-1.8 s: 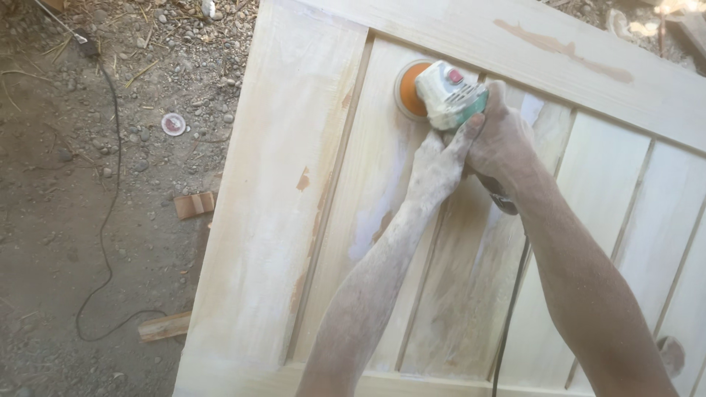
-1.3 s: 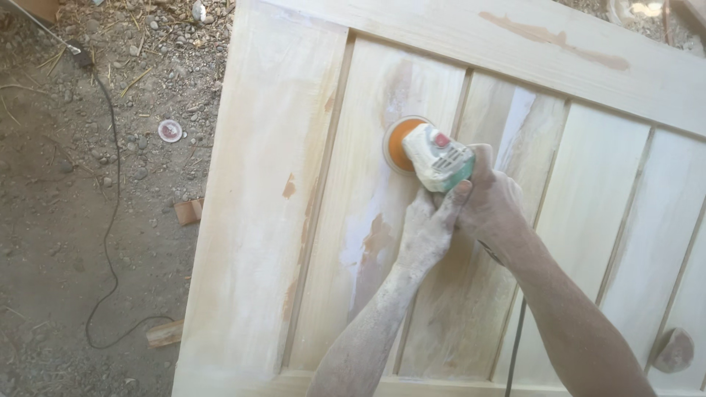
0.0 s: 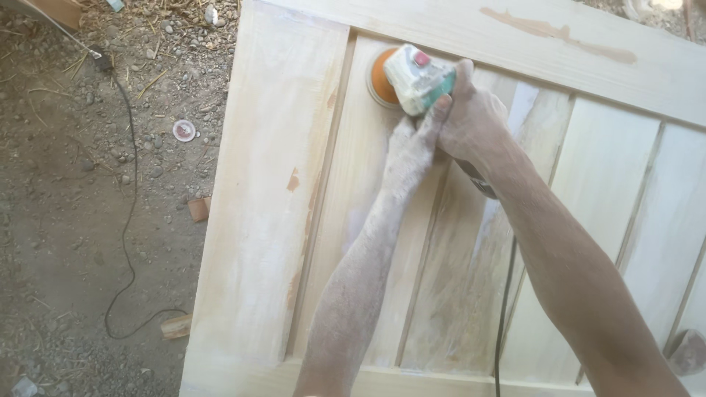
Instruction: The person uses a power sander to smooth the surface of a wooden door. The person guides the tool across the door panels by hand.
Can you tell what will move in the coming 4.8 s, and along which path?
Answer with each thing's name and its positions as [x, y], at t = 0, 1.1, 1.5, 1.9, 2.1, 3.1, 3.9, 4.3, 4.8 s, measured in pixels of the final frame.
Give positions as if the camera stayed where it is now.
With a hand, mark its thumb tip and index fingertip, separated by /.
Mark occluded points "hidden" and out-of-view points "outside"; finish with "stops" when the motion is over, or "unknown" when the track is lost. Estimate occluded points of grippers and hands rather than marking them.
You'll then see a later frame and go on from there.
white and green power sander with orange disc: [418, 81] [450, 89] [427, 126] [434, 72] [448, 69] [435, 84] [454, 73] [423, 168] [441, 69]
left hand: [445, 101]/[430, 110] [474, 114]/[449, 123] [452, 152]/[437, 158] [458, 93]/[439, 107] [473, 97]/[450, 114] [460, 103]/[443, 118] [474, 95]/[453, 108] [448, 191]/[432, 183] [465, 101]/[443, 111]
right hand: [429, 116]/[460, 79] [431, 129]/[475, 96] [422, 166]/[459, 130] [423, 118]/[472, 75] [437, 114]/[485, 74] [432, 121]/[473, 89] [435, 112]/[473, 80] [426, 195]/[453, 161] [442, 114]/[484, 83]

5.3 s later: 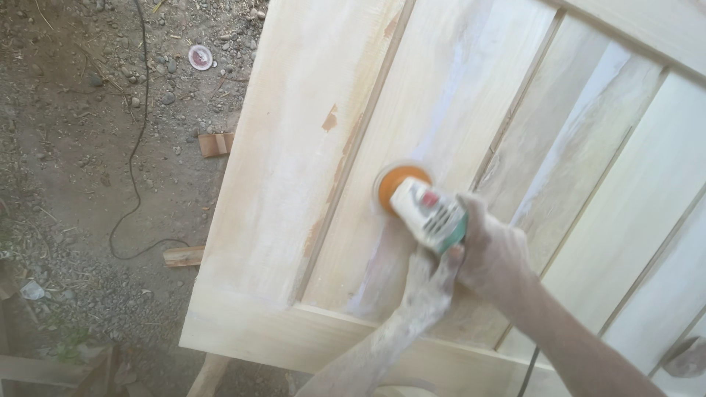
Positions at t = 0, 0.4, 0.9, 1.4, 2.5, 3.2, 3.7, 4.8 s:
white and green power sander with orange disc: [428, 213] [421, 225] [495, 112] [395, 279] [503, 84] [407, 235] [424, 199] [409, 227]
left hand: [462, 248]/[455, 225] [459, 259]/[454, 240] [525, 157]/[488, 149] [433, 313]/[429, 280] [528, 143]/[523, 111] [440, 271]/[431, 245] [459, 242]/[453, 210] [436, 272]/[425, 243]
right hand: [444, 232]/[462, 200] [437, 247]/[454, 211] [472, 155]/[532, 122] [405, 305]/[430, 258] [469, 127]/[528, 87] [413, 255]/[440, 218] [428, 222]/[456, 190] [417, 257]/[441, 219]

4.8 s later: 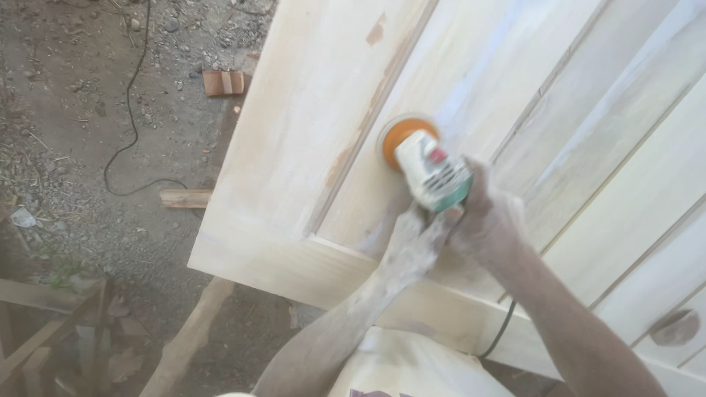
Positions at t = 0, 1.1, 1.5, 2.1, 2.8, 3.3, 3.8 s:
white and green power sander with orange disc: [432, 170] [414, 232] [471, 150] [567, 29] [399, 259] [390, 248] [435, 217]
left hand: [459, 213]/[444, 191] [454, 262]/[449, 241] [504, 189]/[485, 174] [594, 55]/[540, 59] [437, 296]/[430, 271] [420, 289]/[412, 258] [463, 257]/[451, 233]
right hand: [440, 198]/[466, 164] [433, 253]/[456, 209] [465, 178]/[502, 143] [520, 72]/[586, 21] [408, 286]/[434, 243] [403, 272]/[424, 236] [437, 242]/[463, 209]

